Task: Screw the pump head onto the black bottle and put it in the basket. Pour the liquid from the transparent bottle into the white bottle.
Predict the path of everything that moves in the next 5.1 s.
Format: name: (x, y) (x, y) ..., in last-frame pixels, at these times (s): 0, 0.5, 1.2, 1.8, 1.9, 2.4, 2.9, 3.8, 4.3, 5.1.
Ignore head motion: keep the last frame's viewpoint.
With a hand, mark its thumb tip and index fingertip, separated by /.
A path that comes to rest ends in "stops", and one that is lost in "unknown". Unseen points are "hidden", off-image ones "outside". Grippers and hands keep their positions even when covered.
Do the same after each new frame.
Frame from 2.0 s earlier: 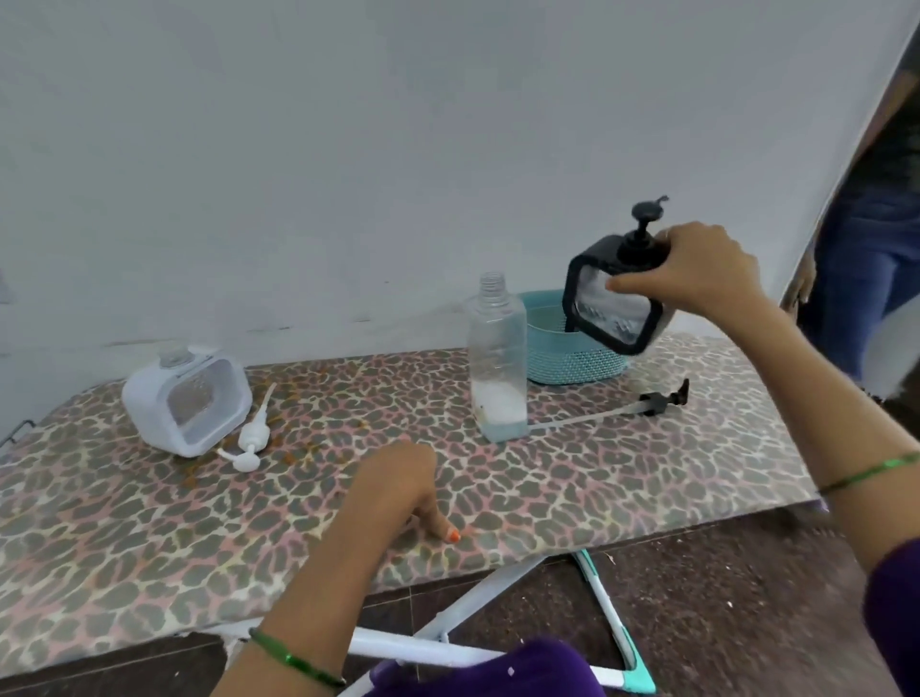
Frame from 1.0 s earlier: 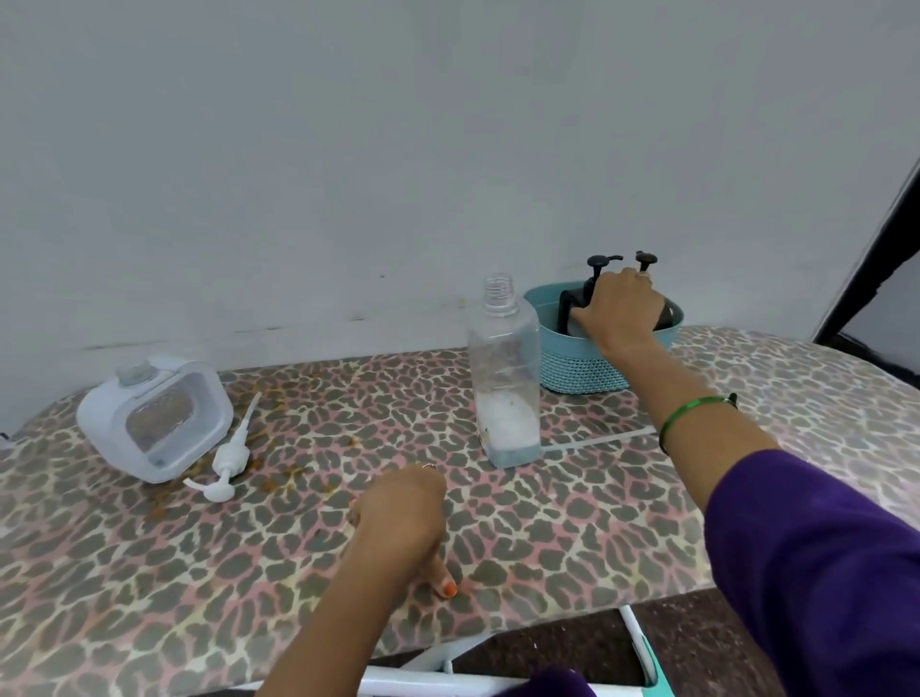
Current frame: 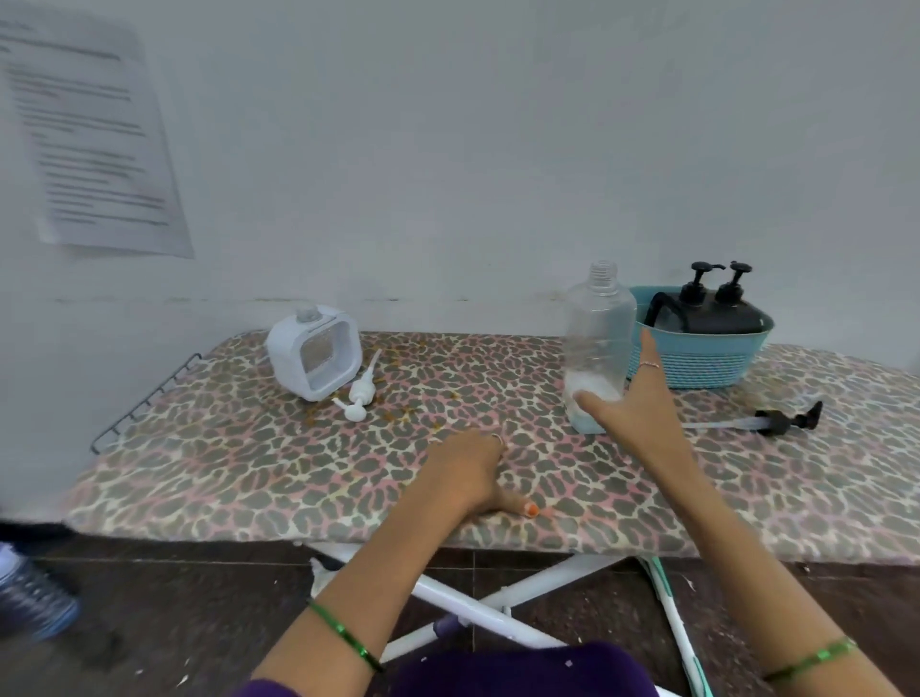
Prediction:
tall transparent bottle: (598, 352) (582, 346) (524, 386) (525, 386) (526, 387) (570, 356) (546, 360) (566, 348) (571, 340) (578, 337)
white square bottle: (313, 352) (313, 352) (319, 351) (324, 310) (373, 357) (440, 416) (448, 416) stops
left hand: (537, 508)/(498, 451) (527, 498)/(494, 439) (335, 361)/(287, 349) (335, 309)/(279, 288) (383, 357)/(333, 330) (449, 424)/(410, 389) (457, 432)/(416, 393) stops
right hand: (577, 389)/(640, 323) (547, 360)/(596, 338) (486, 412)/(527, 372) (481, 410)/(521, 378) (485, 409)/(528, 372) (552, 406)/(583, 341) (563, 401)/(564, 320) (589, 371)/(562, 301) (592, 357)/(561, 293) (610, 348)/(560, 289)

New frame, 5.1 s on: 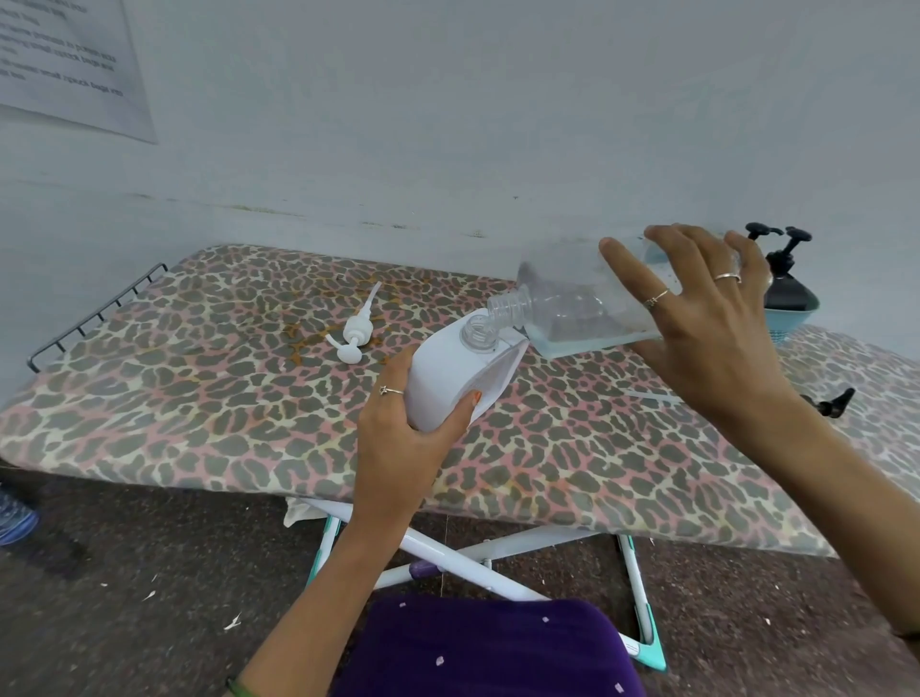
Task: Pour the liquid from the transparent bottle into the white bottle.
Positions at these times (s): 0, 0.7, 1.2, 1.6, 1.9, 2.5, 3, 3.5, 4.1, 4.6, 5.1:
tall transparent bottle: (621, 295) (623, 291) (624, 288) (624, 286) (626, 283) (632, 273) (633, 268) (635, 260) (635, 252) (627, 244) (618, 234)
right hand: (657, 312)/(620, 234) (662, 309)/(617, 229) (659, 307)/(616, 228) (667, 303)/(616, 227) (666, 299)/(616, 224) (663, 290)/(622, 213) (667, 282)/(621, 207) (676, 272)/(623, 200) (678, 263)/(619, 192) (678, 247)/(607, 188) (682, 232)/(598, 183)

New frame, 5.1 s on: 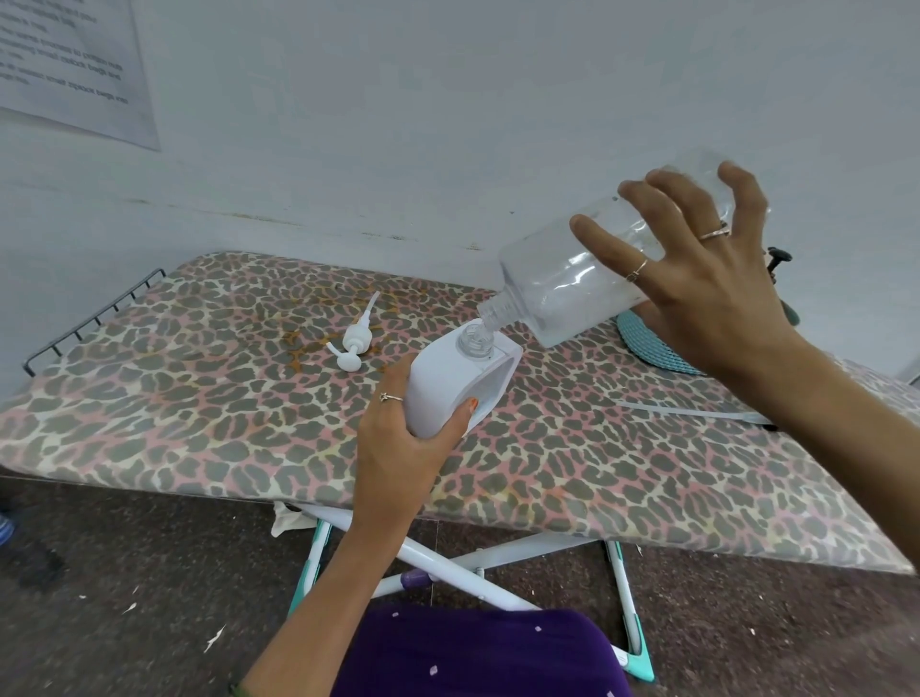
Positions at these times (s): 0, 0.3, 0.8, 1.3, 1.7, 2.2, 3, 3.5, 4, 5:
tall transparent bottle: (614, 251) (609, 244) (601, 227) (587, 212) (574, 204) (556, 188) (543, 180) (540, 180) (537, 179) (569, 296)
right hand: (674, 251)/(596, 203) (668, 241)/(589, 195) (662, 221)/(576, 187) (656, 201)/(555, 183) (638, 188)/(537, 185) (606, 166)/(516, 182) (569, 153)/(496, 167) (567, 152)/(491, 168) (564, 151)/(490, 167) (607, 319)/(563, 244)

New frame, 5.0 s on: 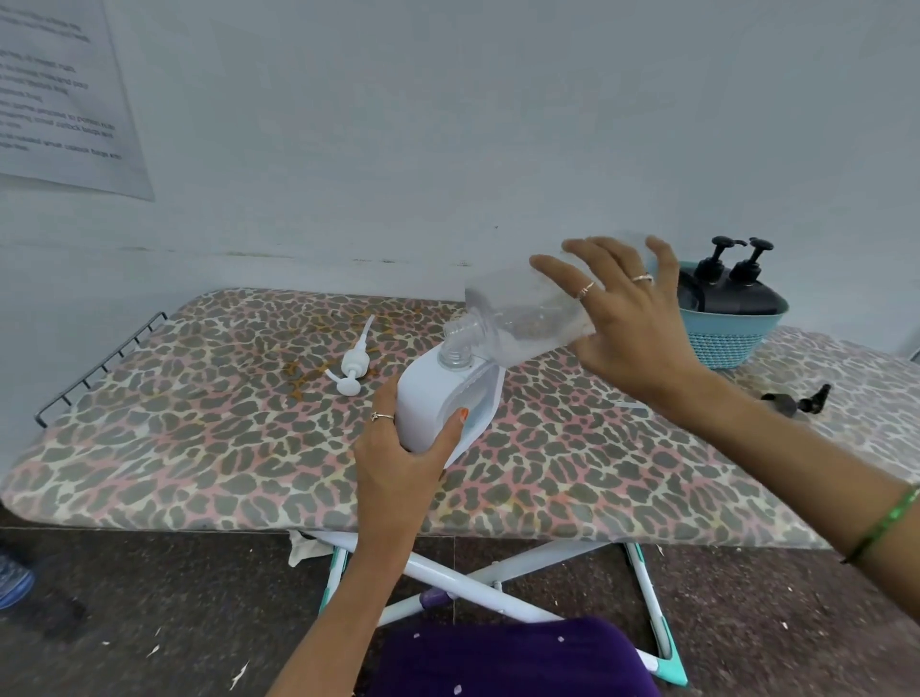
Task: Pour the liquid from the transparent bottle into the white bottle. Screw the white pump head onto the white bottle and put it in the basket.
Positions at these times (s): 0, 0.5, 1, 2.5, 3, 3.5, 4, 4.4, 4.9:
tall transparent bottle: (553, 305) (551, 298) (576, 314) stops
white square bottle: (450, 400) (452, 396) (451, 397) (320, 423) (319, 429) (321, 427) (319, 431) stops
white pump head: (355, 362) (355, 362) (355, 362) (357, 336) (412, 262) (324, 268) (299, 333) (302, 362) (299, 363)
left hand: (463, 410)/(405, 367) (463, 411)/(408, 366) (463, 411)/(405, 369) (337, 444)/(278, 424) (327, 441)/(269, 426) (329, 435)/(271, 420) stops
right hand: (594, 323)/(543, 255) (522, 338)/(562, 269) (537, 355)/(580, 332) (356, 381)/(335, 366) (419, 258)/(421, 239) (344, 262)/(332, 232) (310, 335)/(299, 308) (302, 382)/(297, 350) (272, 389)/(314, 358)

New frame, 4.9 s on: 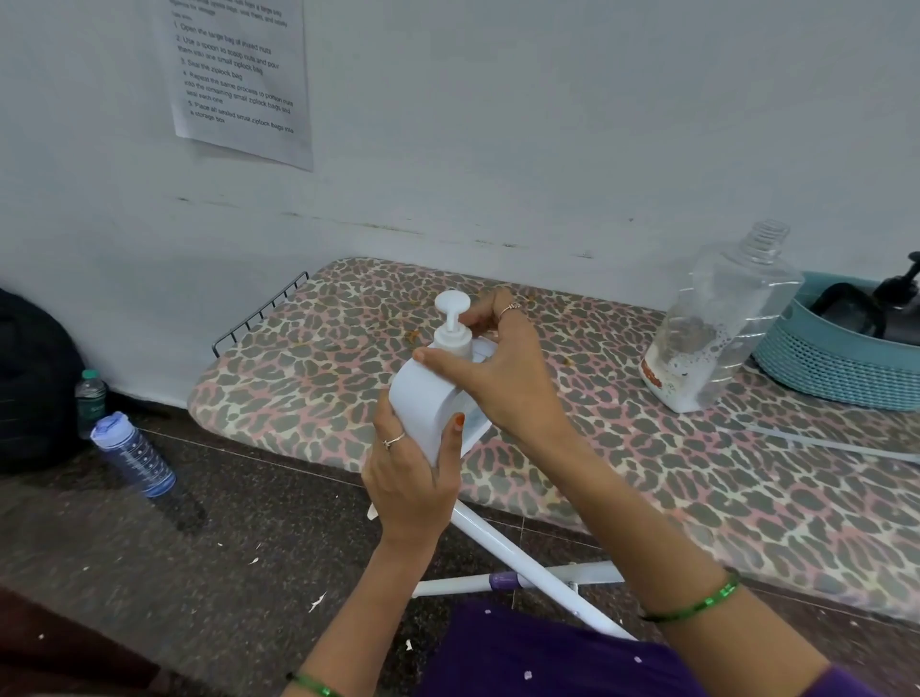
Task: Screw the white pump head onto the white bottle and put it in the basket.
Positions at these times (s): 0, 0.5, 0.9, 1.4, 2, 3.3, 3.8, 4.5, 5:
white square bottle: (443, 402) (445, 404) (444, 403) (446, 402) (447, 401) (446, 406) (500, 413) (857, 486) outside
white pump head: (453, 331) (455, 331) (451, 335) (451, 335) (453, 337) (453, 330) (511, 340) (905, 414) outside
left hand: (458, 400)/(403, 378) (461, 402)/(405, 376) (459, 403)/(402, 377) (459, 400)/(402, 376) (458, 400)/(402, 378) (455, 411)/(386, 374) (500, 404)/(449, 357) (721, 431)/(691, 409) (667, 413)/(634, 391)
right hand: (417, 351)/(458, 328) (434, 354)/(455, 330) (460, 351)/(434, 315) (446, 342)/(442, 304) (451, 354)/(435, 321) (441, 343)/(442, 316) (506, 385)/(502, 318) (842, 469)/(851, 409) outside

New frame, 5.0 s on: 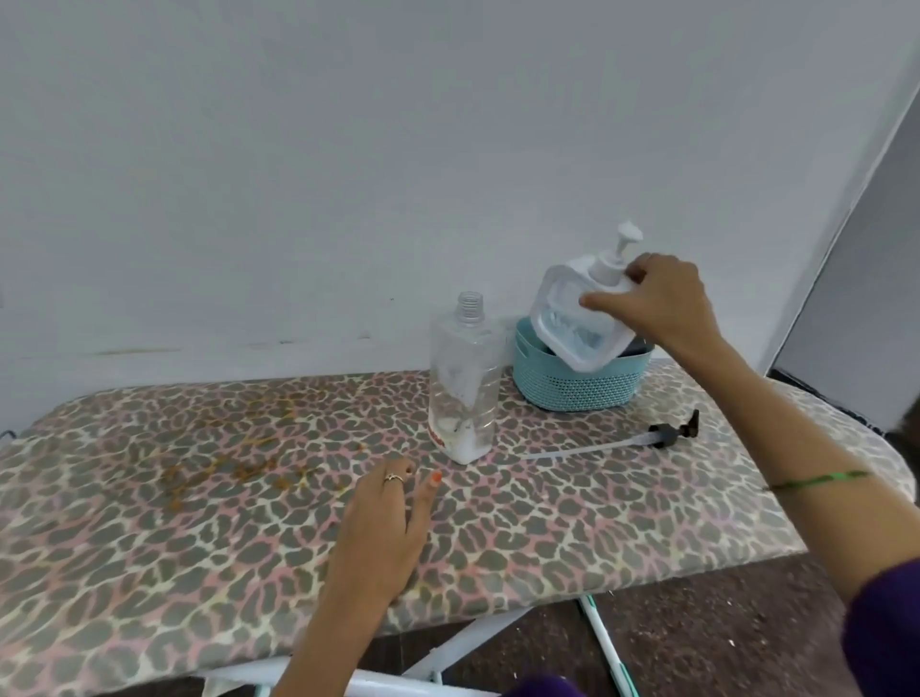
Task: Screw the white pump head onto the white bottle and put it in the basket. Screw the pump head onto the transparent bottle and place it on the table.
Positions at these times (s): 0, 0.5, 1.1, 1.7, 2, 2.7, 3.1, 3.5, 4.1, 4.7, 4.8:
tall transparent bottle: (466, 381) (466, 381) (466, 381) (466, 381) (466, 381) (482, 392) (479, 410) (475, 414) (470, 416) (471, 410) (473, 409)
white square bottle: (585, 315) (552, 318) (546, 331) (574, 345) stops
white pump head: (612, 260) (562, 282) (552, 312) (571, 316) stops
black pump head with long tube: (655, 435) (655, 435) (655, 435) (655, 435) (666, 444) (814, 258) (804, 117) (712, 159) (498, 339) stops
left hand: (433, 478)/(415, 459) (441, 481)/(422, 474) (444, 483)/(423, 480) (441, 484)/(421, 476) (468, 458)/(399, 405) (522, 404)/(455, 332) (515, 431)/(451, 342) (509, 435)/(442, 347) stops
right hand: (583, 301)/(622, 301) (549, 308)/(583, 303) (533, 325)/(571, 331) (650, 421)/(675, 412) (653, 425)/(666, 430) (797, 233)/(798, 214) (789, 89)/(795, 60) (689, 138)/(690, 111) (495, 336)/(478, 317) (492, 337)/(473, 322) (487, 336)/(477, 319)

